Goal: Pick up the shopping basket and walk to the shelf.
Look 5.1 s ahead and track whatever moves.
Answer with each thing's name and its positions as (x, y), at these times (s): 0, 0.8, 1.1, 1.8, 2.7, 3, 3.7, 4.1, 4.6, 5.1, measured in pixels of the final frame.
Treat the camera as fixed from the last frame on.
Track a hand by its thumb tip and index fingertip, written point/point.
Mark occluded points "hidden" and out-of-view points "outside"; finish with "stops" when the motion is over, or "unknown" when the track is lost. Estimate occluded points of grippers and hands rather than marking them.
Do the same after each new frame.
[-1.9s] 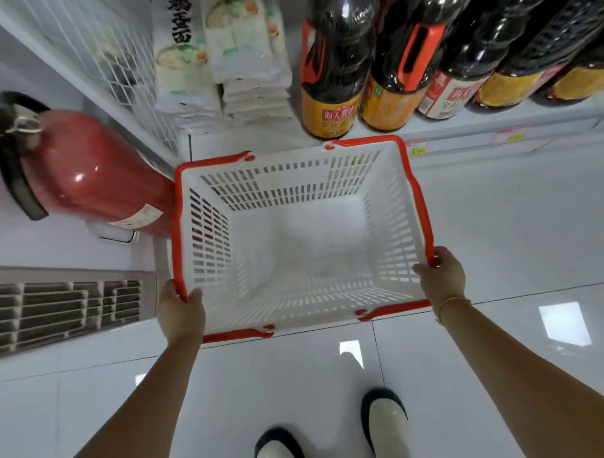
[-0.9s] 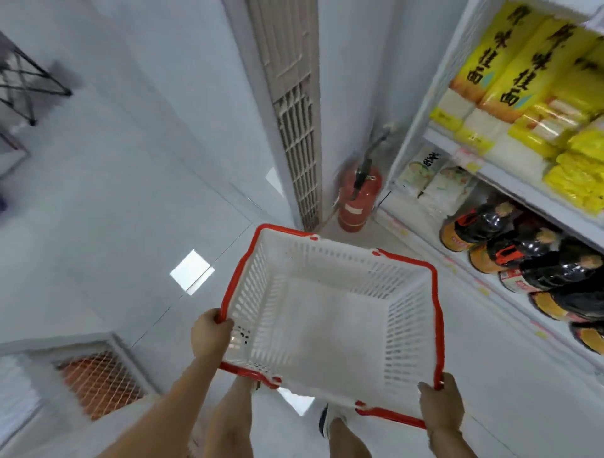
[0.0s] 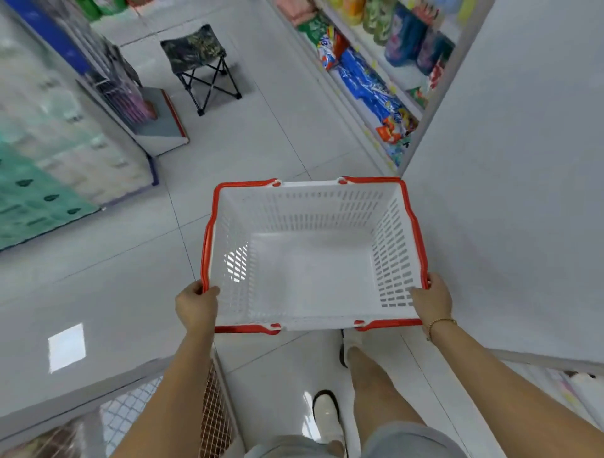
white shopping basket with red handles: (314, 257) (239, 58) (219, 8) outside outside outside outside outside (252, 3) (263, 29)
left hand: (217, 288)/(215, 282) (167, 86)/(163, 86) (149, 31)/(147, 30) outside outside outside outside outside outside (243, 14)/(246, 12)
right hand: (414, 290)/(415, 280) (314, 70)/(319, 69) (286, 23)/(291, 23) outside outside outside outside outside (255, 25)/(258, 30) (267, 54)/(269, 54)

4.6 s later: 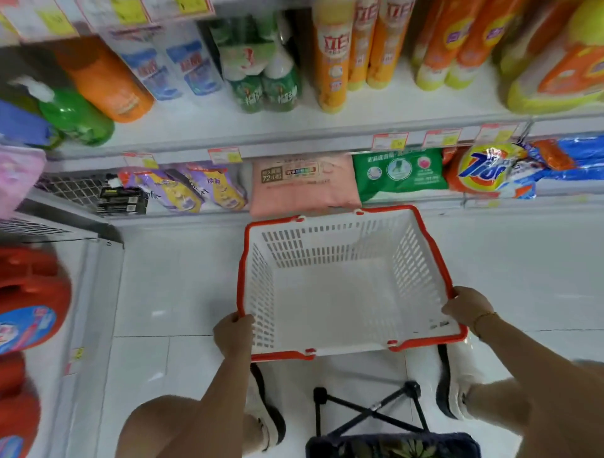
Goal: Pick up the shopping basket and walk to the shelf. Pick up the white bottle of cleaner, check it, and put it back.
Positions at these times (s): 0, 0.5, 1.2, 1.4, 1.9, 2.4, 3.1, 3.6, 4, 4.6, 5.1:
white shopping basket with red handles: (344, 283) (358, 286) (314, 378) stops
twin pack of white cleaner bottles with blue caps: (168, 61) (168, 61) (168, 61) (168, 61) (168, 61) (162, 78) (202, 147) (233, 253) (183, 302) (168, 293) (154, 270)
left hand: (251, 320)/(255, 319) (274, 300)/(278, 293) (254, 254)/(252, 249) (233, 178)/(240, 194) (173, 79)/(153, 70) (177, 118)/(159, 96) (203, 190)/(183, 161) (242, 278)/(213, 233) (213, 259)/(190, 235) (143, 247)/(66, 210) (167, 247)/(148, 204)
right hand: (449, 311)/(446, 306) (426, 293)/(424, 289) (397, 241)/(401, 236) (344, 179)/(346, 179) (266, 130)/(277, 131) (272, 130)/(284, 137) (250, 199)/(247, 152) (295, 257)/(283, 204) (241, 292)/(234, 255) (228, 287)/(246, 242) (217, 251)/(233, 172)

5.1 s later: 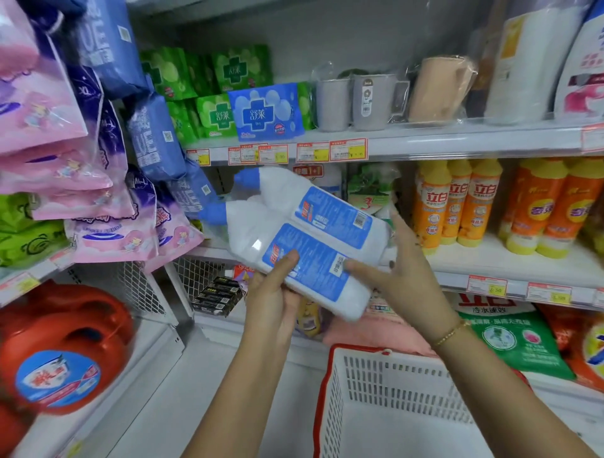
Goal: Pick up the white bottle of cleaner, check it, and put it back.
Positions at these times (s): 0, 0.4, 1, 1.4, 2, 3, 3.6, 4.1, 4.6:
twin pack of white cleaner bottles with blue caps: (304, 241) (308, 235) (332, 298) (303, 294) (267, 296) (268, 384) (262, 393) stops
twin pack of white cleaner bottles with blue caps: (316, 178) (316, 178) (316, 178) (316, 178) (316, 178) (316, 178) (316, 178) (316, 178) (323, 189)
left hand: (301, 254)/(291, 235) (323, 265)/(295, 229) (299, 328)/(295, 289) (268, 298)/(278, 287) (238, 278)/(240, 272) (263, 392)/(253, 380) (269, 355)/(259, 342) (309, 206)/(307, 200) (304, 216)/(293, 200)
right hand: (341, 263)/(370, 213) (337, 296)/(342, 247) (367, 372)/(351, 332) (347, 282)/(335, 301) (314, 305)/(307, 317) (319, 374)/(321, 363) (328, 315)/(339, 314) (351, 254)/(365, 259) (354, 254)/(365, 257)

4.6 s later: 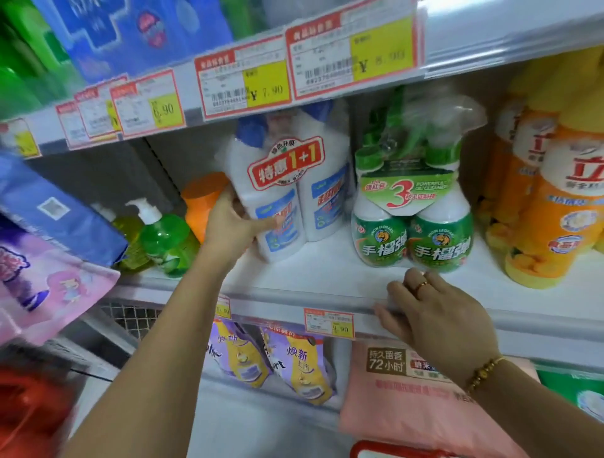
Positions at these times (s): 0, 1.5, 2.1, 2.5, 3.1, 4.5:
twin pack of white cleaner bottles with blue caps: (293, 184) hidden hidden hidden hidden outside

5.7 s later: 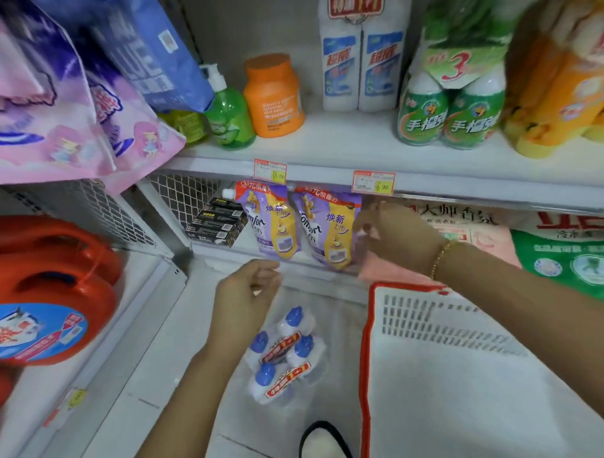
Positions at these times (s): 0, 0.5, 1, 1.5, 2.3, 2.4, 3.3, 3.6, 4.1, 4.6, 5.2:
twin pack of white cleaner bottles with blue caps: (361, 52) (361, 52) (365, 56) (343, 91) (496, 49) (512, 73) hidden outside outside outside (470, 213)
left hand: (276, 279)/(281, 269) (351, 101)/(331, 88) (365, 69)/(344, 64) (321, 123)/(304, 95) (501, 187)/(436, 102) (567, 198)/(459, 106) unknown
right hand: (358, 234)/(352, 226) (414, 155)/(432, 166) (416, 152)/(433, 162) (418, 152)/(432, 164) outside/(589, 81) outside/(586, 105) unknown

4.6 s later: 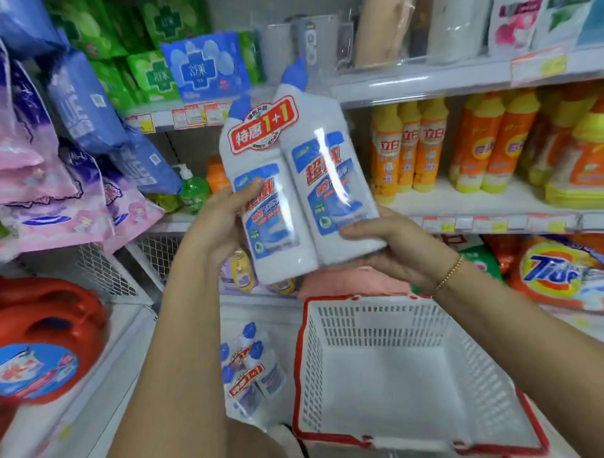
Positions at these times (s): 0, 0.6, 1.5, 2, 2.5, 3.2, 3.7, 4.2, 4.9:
twin pack of white cleaner bottles with blue caps: (253, 382) (253, 382) (234, 373) (232, 376) (236, 369) hidden hidden hidden hidden
twin pack of white cleaner bottles with blue caps: (297, 184) (261, 233) (171, 393) (195, 402) (197, 396) hidden hidden hidden hidden
twin pack of white cleaner bottles with blue caps: (285, 153) (285, 153) (285, 153) (285, 153) (285, 153) (285, 153) (285, 155) (274, 179) (259, 151)
left hand: (261, 184)/(270, 186) (205, 203)/(220, 213) (174, 404)/(151, 403) (203, 416)/(184, 417) (186, 362)/(163, 358) (276, 178)/(263, 173) (283, 161)/(277, 158) (259, 196)/(247, 178) (274, 198)/(248, 174)
right hand: (337, 239)/(320, 206) (310, 234)/(299, 239) (254, 348)/(252, 347) (254, 348)/(253, 346) (258, 278)/(259, 264) (307, 211)/(324, 214) (311, 211)/(326, 210) (310, 210)/(325, 213) (332, 169)/(319, 160)

